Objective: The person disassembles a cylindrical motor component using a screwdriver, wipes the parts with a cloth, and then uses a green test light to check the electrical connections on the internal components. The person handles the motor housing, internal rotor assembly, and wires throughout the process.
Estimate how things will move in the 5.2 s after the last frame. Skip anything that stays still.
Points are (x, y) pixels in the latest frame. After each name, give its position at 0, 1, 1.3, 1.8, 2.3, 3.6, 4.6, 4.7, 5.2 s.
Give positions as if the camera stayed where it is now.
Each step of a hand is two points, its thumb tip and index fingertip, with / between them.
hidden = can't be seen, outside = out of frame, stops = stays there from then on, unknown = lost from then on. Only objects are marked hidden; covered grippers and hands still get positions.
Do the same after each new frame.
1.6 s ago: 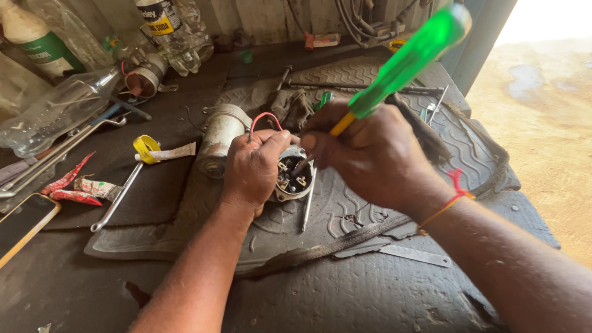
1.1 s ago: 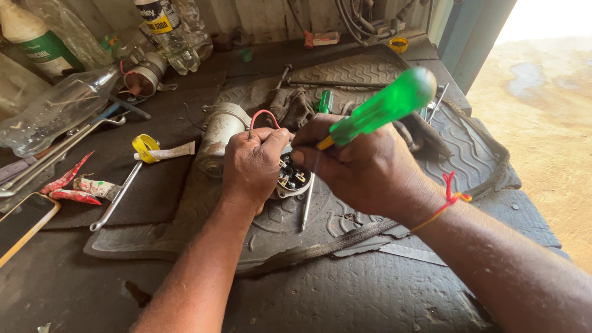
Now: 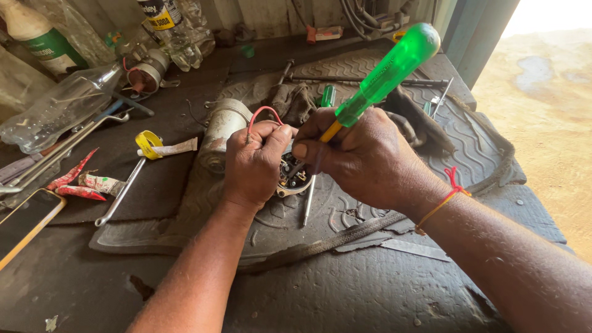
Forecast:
large green-handled screwdriver with yellow shaft: (350, 113) (368, 96) (360, 107) (366, 108) (356, 119) (359, 122) (372, 101) (362, 111) (359, 112)
right hand: (294, 153)/(301, 145) (308, 131)/(311, 131) (302, 139)/(307, 133) (302, 136)/(307, 131) (300, 148)/(303, 137) (303, 146)/(306, 139) (309, 137)/(310, 134) (303, 148)/(306, 141) (297, 149)/(299, 144)

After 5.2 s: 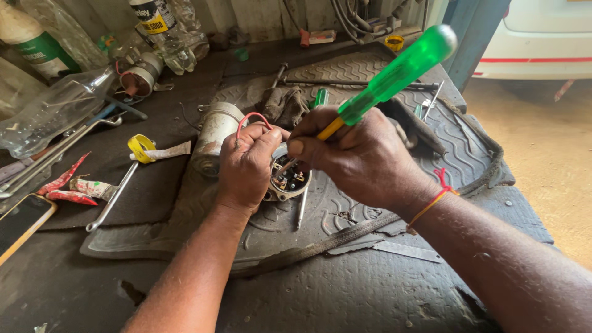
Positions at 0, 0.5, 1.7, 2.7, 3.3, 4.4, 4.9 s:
large green-handled screwdriver with yellow shaft: (352, 112) (338, 130) (368, 105) (362, 101) (372, 90) (365, 95) (362, 93)
right hand: (291, 150)/(292, 144) (286, 169)/(291, 161) (302, 143)/(304, 139) (308, 138)/(311, 139) (312, 130)/(313, 131) (312, 134)/(318, 141) (309, 133)/(315, 138)

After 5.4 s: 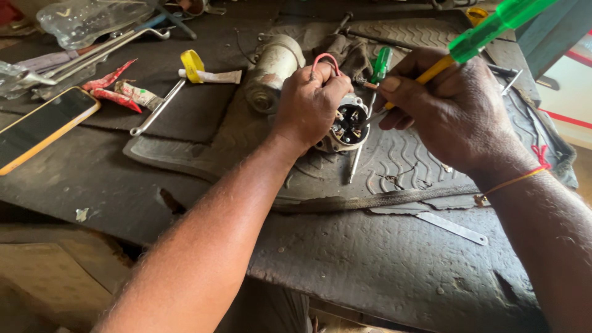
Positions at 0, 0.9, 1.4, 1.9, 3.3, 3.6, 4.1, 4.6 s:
large green-handled screwdriver with yellow shaft: (464, 48) (463, 49) (463, 47) (471, 45) (458, 60) (454, 53) (442, 26) (370, 122)
left hand: (345, 89)/(346, 86) (349, 86)/(347, 85) (347, 88)/(343, 86) (344, 77)/(345, 85) (343, 79)/(341, 87) (342, 77)/(343, 85) (338, 78)/(338, 81) (343, 88)/(327, 88)
right hand: (388, 80)/(387, 91) (388, 80)/(384, 91) (386, 82)/(384, 92) (391, 77)/(388, 85) (375, 86)/(374, 94) (376, 84)/(377, 91) (403, 75)/(412, 68) (381, 121)/(397, 112)

